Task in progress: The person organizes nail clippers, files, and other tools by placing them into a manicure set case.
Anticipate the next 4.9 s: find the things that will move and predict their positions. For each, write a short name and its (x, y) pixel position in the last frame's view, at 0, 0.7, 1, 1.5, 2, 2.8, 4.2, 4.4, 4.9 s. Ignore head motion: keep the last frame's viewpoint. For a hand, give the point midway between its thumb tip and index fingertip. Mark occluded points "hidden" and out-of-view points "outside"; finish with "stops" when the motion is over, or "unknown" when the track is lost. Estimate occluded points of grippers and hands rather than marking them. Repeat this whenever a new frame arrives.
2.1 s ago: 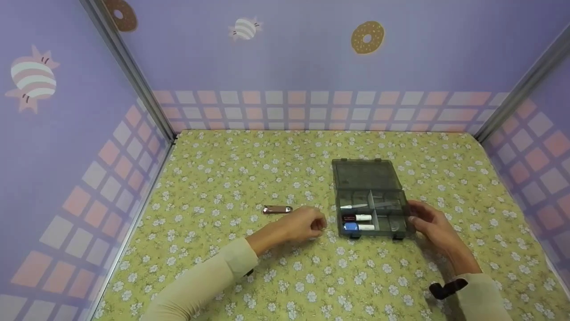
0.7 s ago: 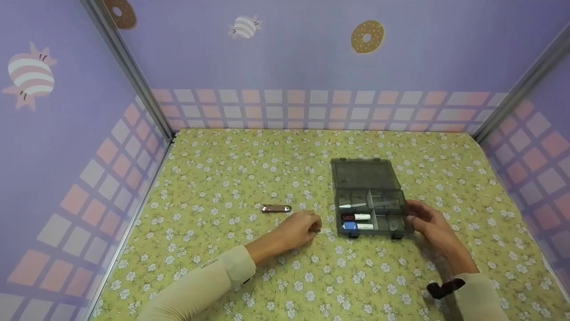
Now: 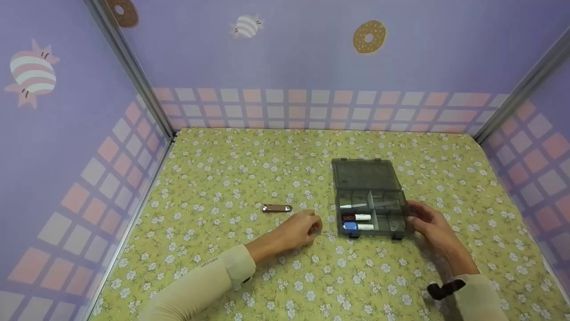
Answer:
thin metal tweezers: (323, 234) (324, 235) (323, 236) (331, 223) (333, 216) (349, 195) (392, 191) (395, 192) (395, 195)
left hand: (316, 228) (312, 230) (312, 229) (321, 220) (322, 211) (338, 193) (380, 189) (384, 190) (384, 194)

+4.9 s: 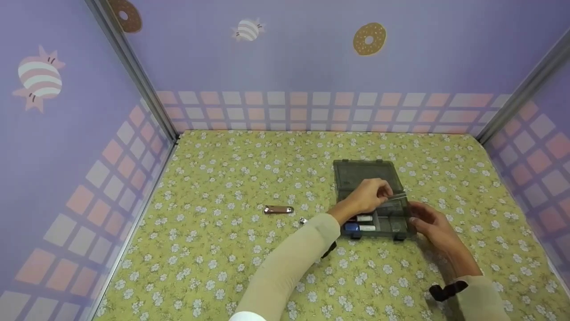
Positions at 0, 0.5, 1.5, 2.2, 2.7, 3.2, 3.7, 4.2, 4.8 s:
silver nail clipper: (304, 221) (304, 221) (304, 221) (304, 221) (304, 221) (309, 225) (309, 221) (324, 212) (357, 207)
left hand: (386, 195) (386, 192) (344, 194) (317, 206) (310, 217) (309, 221) (310, 217) (323, 210) (353, 203)

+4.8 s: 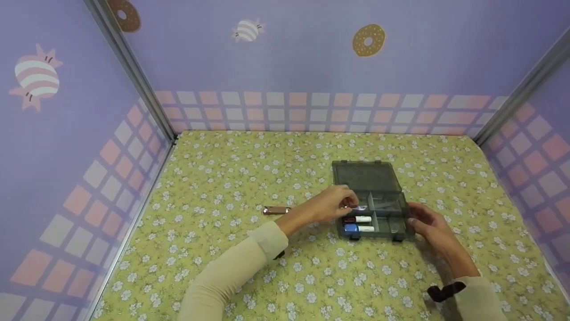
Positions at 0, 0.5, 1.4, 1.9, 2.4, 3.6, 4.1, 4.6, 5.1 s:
silver nail clipper: (356, 208) (379, 212) (395, 218) (386, 220) stops
left hand: (351, 204) (373, 208) (389, 214) (386, 211) (360, 200) (293, 193) (282, 202) (276, 206) (287, 205)

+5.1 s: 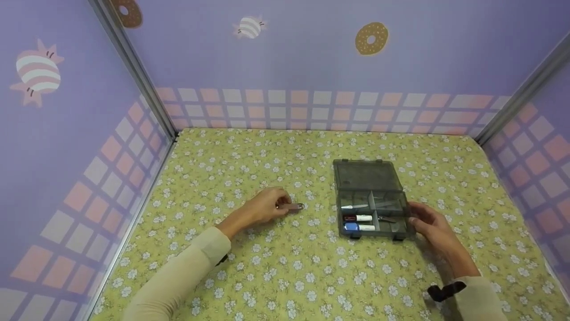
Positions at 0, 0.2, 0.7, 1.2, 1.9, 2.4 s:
brown nail clipper: (289, 206) (298, 204) (332, 198) (361, 197) (397, 212) (400, 221)
left hand: (288, 203) (297, 202) (330, 196) (357, 195) (390, 209) (394, 218)

